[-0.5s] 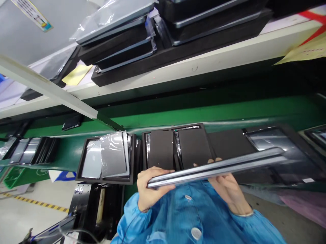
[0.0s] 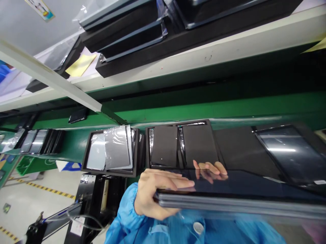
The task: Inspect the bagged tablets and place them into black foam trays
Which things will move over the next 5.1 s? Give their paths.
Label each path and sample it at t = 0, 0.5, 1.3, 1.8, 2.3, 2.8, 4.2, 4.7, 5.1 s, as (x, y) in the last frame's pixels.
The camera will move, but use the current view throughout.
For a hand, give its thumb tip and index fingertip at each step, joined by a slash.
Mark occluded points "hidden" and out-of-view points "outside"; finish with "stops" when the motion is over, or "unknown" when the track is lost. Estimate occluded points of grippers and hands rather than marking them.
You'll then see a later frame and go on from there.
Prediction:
bagged tablet: (229, 188) (225, 184) (238, 182) (224, 177) (191, 170) (194, 177) hidden (187, 174) (184, 174)
bagged tablet: (229, 206) (226, 202) (238, 194) (238, 174) (239, 153) (255, 161) (263, 165) (257, 168) (237, 159)
left hand: (185, 201)/(182, 187) (177, 191)/(166, 174) (199, 189)/(179, 169) (182, 155)/(179, 147) (171, 161)/(162, 150) (175, 170)/(165, 150) unknown

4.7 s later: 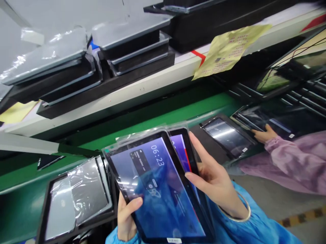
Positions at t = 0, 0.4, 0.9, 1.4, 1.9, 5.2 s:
bagged tablet: (155, 190) (155, 190) (157, 182) (146, 173) (141, 167) (140, 166)
bagged tablet: (184, 166) (180, 161) (181, 162) (172, 158) (172, 155) (170, 152)
left hand: (140, 195)/(131, 175) (141, 196)/(131, 175) (144, 189)/(136, 171) (139, 174)/(133, 165) (133, 159)/(129, 158) (185, 154)/(180, 143)
right hand: (184, 171)/(186, 135) (179, 162)/(178, 139) (174, 155)/(166, 140) (173, 143)/(179, 134) (173, 139)/(173, 137) (216, 144)/(216, 140)

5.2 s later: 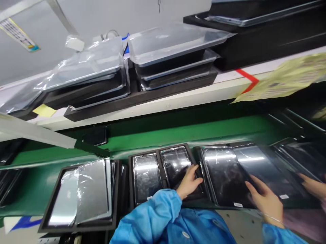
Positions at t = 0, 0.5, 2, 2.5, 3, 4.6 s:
bagged grey-backed tablet: hidden hidden (161, 208) (161, 214) hidden outside
bagged grey-backed tablet: hidden hidden hidden hidden (197, 221) outside
left hand: (200, 180)/(196, 165) (161, 178)/(151, 166) (151, 216)/(160, 220) (154, 221)/(161, 224) (168, 225)/(143, 178) outside
right hand: (244, 180)/(244, 174) (167, 177)/(171, 160) unknown

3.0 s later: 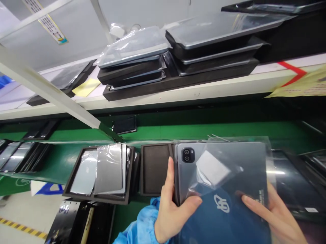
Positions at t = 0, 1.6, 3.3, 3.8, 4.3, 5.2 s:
bagged grey-backed tablet: hidden (228, 220) (218, 206) (229, 221) (235, 226) (230, 231)
bagged grey-backed tablet: (223, 197) (229, 243) (218, 218) (230, 242) outside outside
left hand: (195, 194)/(165, 157) (182, 216)/(205, 229) (170, 217)/(186, 211) (194, 226)/(202, 227) (193, 243)/(207, 236) (202, 243)/outside
right hand: (238, 187)/(240, 167) (233, 224)/(212, 205) (222, 219)/(212, 204) (240, 241)/(218, 213) (245, 242)/(222, 215) outside/(219, 221)

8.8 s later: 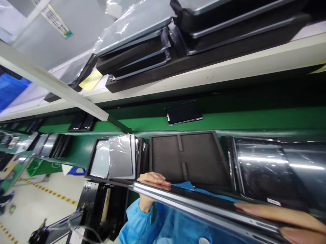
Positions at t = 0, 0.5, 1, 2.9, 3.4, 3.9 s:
bagged grey-backed tablet: (204, 200) (184, 198) (181, 187) (216, 185) (227, 195) (194, 184)
bagged grey-backed tablet: (202, 211) (182, 209) (180, 197) (217, 199) (225, 214) (237, 175)
left hand: (159, 189)/(161, 186) (155, 199)/(159, 187) (182, 201)/(176, 186) (171, 195)/(167, 186) (152, 183)/(146, 166) (173, 163)/(169, 151)

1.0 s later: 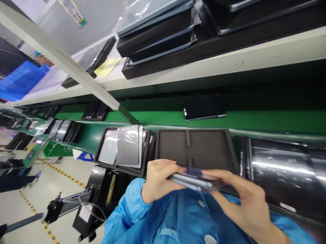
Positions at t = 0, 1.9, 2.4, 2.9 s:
bagged grey-backed tablet: (194, 176) (235, 178) (251, 188) (210, 174)
bagged grey-backed tablet: (193, 186) (235, 191) (247, 205) (264, 169)
left hand: (196, 189)/(189, 176) (185, 181)/(182, 172) (166, 168)/(158, 153) (189, 151)/(183, 141)
right hand: (211, 182)/(209, 183) (239, 164)/(242, 175) unknown

